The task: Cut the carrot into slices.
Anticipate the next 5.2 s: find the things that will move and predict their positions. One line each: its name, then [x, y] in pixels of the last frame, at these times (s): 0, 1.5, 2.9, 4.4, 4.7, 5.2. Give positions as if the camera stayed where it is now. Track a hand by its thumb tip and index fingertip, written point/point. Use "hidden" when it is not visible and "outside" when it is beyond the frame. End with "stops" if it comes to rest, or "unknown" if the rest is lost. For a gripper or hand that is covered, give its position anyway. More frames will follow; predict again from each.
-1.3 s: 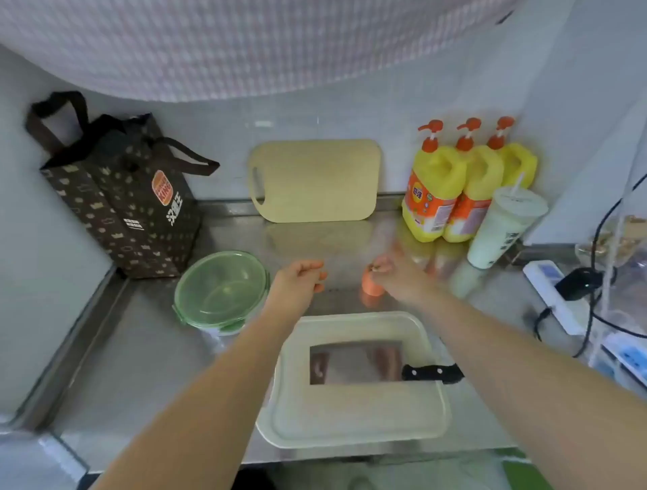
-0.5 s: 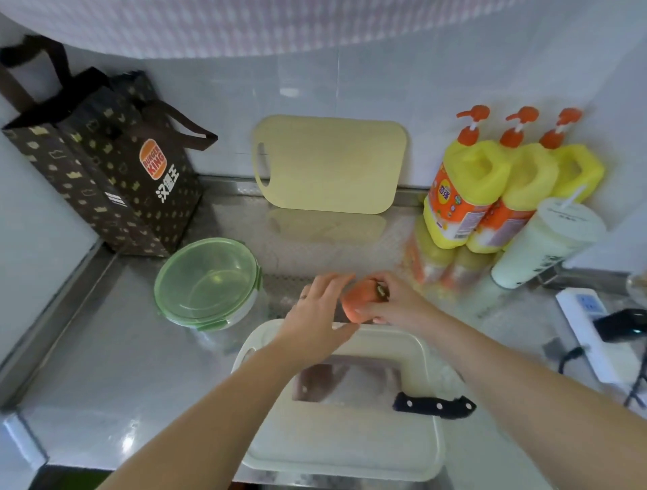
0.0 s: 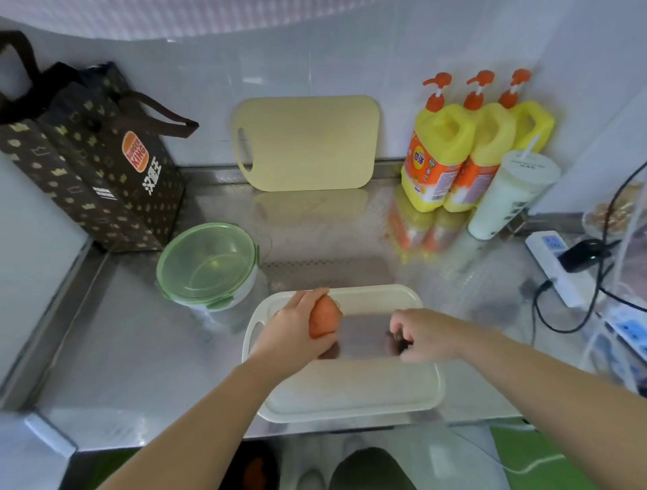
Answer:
orange carrot chunk: [323, 316] [325, 339] [327, 336] [327, 321] [324, 324] [335, 324]
cleaver with black handle: [372, 337] [356, 315] [334, 325] [376, 282] [361, 300] [360, 312]
left hand: [337, 329]/[328, 283] [334, 341]/[317, 316] [334, 337]/[317, 316] [337, 334]/[323, 295] [336, 336]/[319, 304] [328, 319]/[323, 314]
right hand: [403, 352]/[393, 339] [374, 331]/[372, 331] [353, 346]/[347, 336] [393, 292]/[394, 293] [381, 311]/[383, 314] [370, 321]/[366, 313]

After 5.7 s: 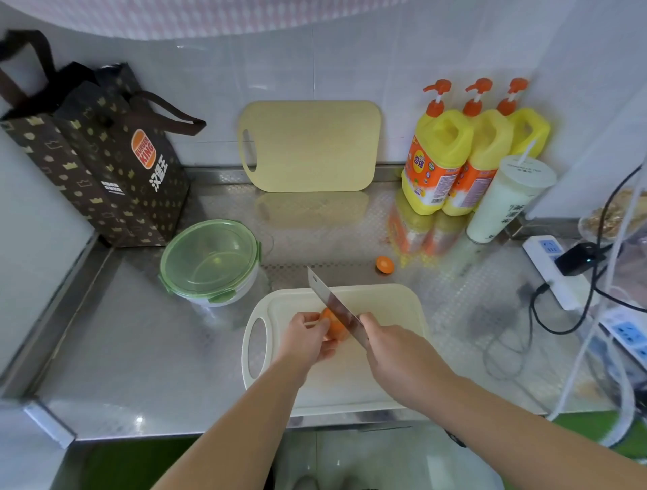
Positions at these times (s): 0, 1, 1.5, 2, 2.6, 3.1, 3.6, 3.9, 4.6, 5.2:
orange carrot chunk: [334, 324] [331, 318] [332, 318] [334, 320] [333, 318] [336, 319] [336, 316] [351, 300] [351, 300] [369, 306]
cleaver with black handle: [348, 319] [338, 315] [337, 316] [337, 316] [339, 317] [339, 317] [337, 313] [356, 290] [384, 264] [417, 268]
orange carrot half: hidden hidden hidden hidden hidden hidden hidden [330, 322] [311, 323] [301, 320]
left hand: [326, 316]/[323, 315] [321, 314]/[324, 315] [322, 318]/[324, 315] [322, 318]/[326, 318] [323, 318]/[322, 316] [324, 317]/[324, 315] [326, 316]/[323, 315] [326, 314]/[327, 303] [309, 305]/[290, 330] [362, 317]/[365, 306]
right hand: [370, 337]/[357, 324] [367, 341]/[347, 301] [354, 339]/[347, 310] [330, 335]/[345, 348] [353, 335]/[352, 335] [364, 341]/[358, 334] [352, 328]/[348, 312] [372, 304]/[374, 298] [400, 279]/[406, 279] [429, 282]/[434, 278]

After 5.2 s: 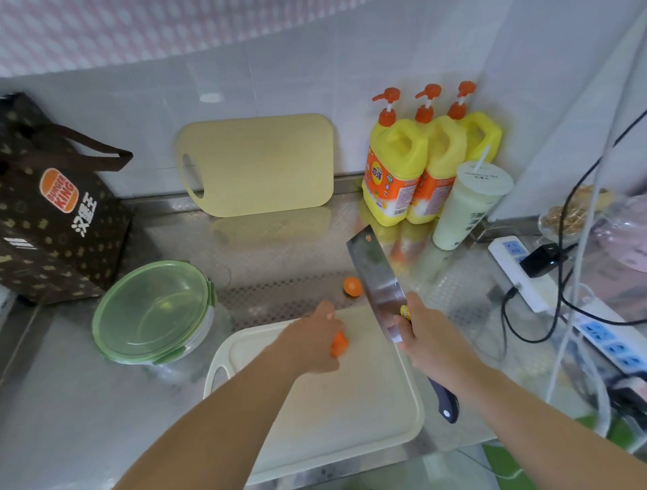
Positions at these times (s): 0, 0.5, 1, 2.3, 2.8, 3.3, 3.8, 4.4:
orange carrot chunk: [338, 343] [332, 363] [328, 362] [330, 347] stops
cleaver with black handle: [384, 295] [375, 314] [358, 342] [346, 337] [344, 343] [337, 339] [341, 340] [330, 336]
orange carrot half: [267, 365] [258, 363] [270, 351] [256, 352] stops
left hand: [333, 353]/[336, 339] [335, 336]/[318, 336] [278, 357]/[271, 330] [333, 351]/[327, 332] [328, 353]/[329, 337] [325, 351]/[327, 334] [330, 350]/[325, 336] [324, 350]/[324, 335]
right hand: [398, 311]/[403, 304] [392, 329]/[394, 326] [374, 352]/[375, 349] [372, 354]/[353, 330] [376, 363]/[356, 344] [362, 359]/[344, 333] [373, 361]/[354, 345] [353, 357]/[337, 336]

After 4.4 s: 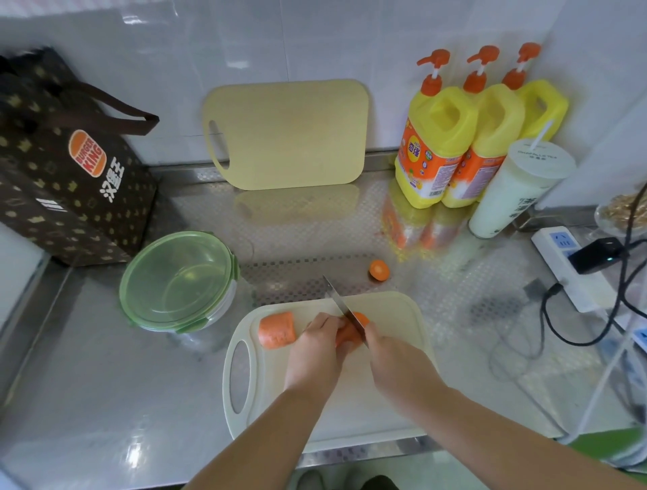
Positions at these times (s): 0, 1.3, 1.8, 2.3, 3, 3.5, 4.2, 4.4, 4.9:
right hand: [377, 343]/[360, 320] [377, 340]/[369, 334] [388, 347]/[372, 333] [376, 348]/[362, 334] [381, 337]/[371, 317] [388, 346]/[374, 336] [376, 342]/[370, 339] [376, 332]/[369, 320] [379, 346]/[365, 330]

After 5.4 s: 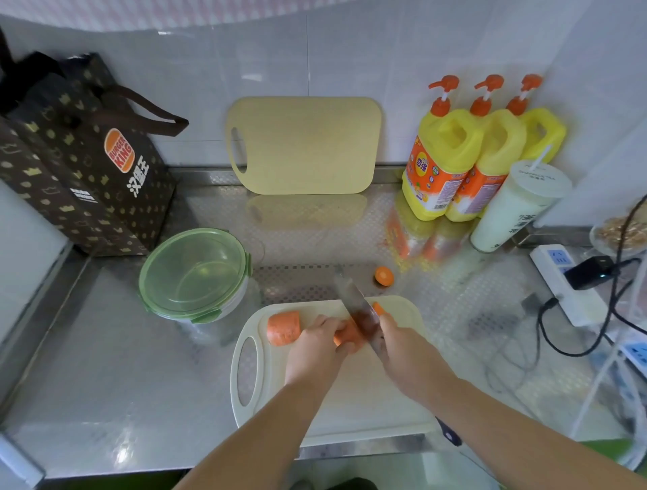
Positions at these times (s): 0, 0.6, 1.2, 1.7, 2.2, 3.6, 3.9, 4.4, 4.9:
cleaver with black handle: [365, 318] [360, 323] [361, 323] [357, 324] [351, 323] [358, 326] [356, 326] [364, 319] [355, 328]
left hand: [349, 336]/[347, 318] [345, 335]/[344, 322] [346, 337]/[344, 322] [346, 338]/[342, 326] [345, 336]/[342, 322] [342, 336]/[339, 328] stops
right hand: [380, 335]/[375, 323] [386, 342]/[374, 328] [380, 339]/[373, 334] [389, 345]/[374, 331] [375, 345]/[362, 323] [386, 350]/[372, 340] [383, 352]/[366, 337] [384, 340]/[373, 321] [383, 352]/[367, 334]

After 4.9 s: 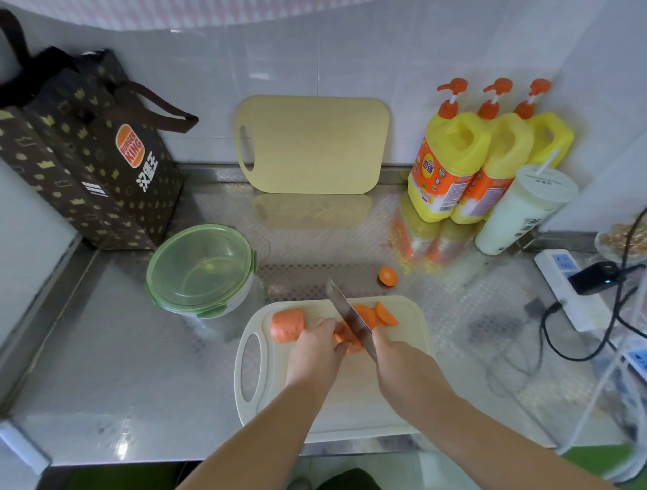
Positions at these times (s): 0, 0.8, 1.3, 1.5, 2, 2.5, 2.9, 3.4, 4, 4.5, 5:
cleaver with black handle: [359, 326] [359, 320] [353, 326] [349, 325] [359, 327] [351, 329] [358, 325] [354, 331] [344, 327] [357, 328] [351, 332]
left hand: [345, 335]/[344, 330] [343, 337]/[346, 333] [341, 335]/[340, 330] [342, 335]/[341, 328] [341, 337]/[344, 332] [342, 335]/[343, 332] [341, 336]/[346, 337] [340, 337]/[344, 333] [340, 336]/[341, 334] [337, 341]/[350, 343] [339, 337]/[344, 337]
right hand: [387, 351]/[371, 333] [381, 344]/[374, 338] [378, 354]/[366, 336] [371, 356]/[361, 341] [384, 351]/[373, 340] [377, 358]/[364, 343] [378, 349]/[369, 342] [385, 360]/[371, 348] [368, 358]/[358, 340] [386, 357]/[371, 343] [382, 363]/[367, 347]

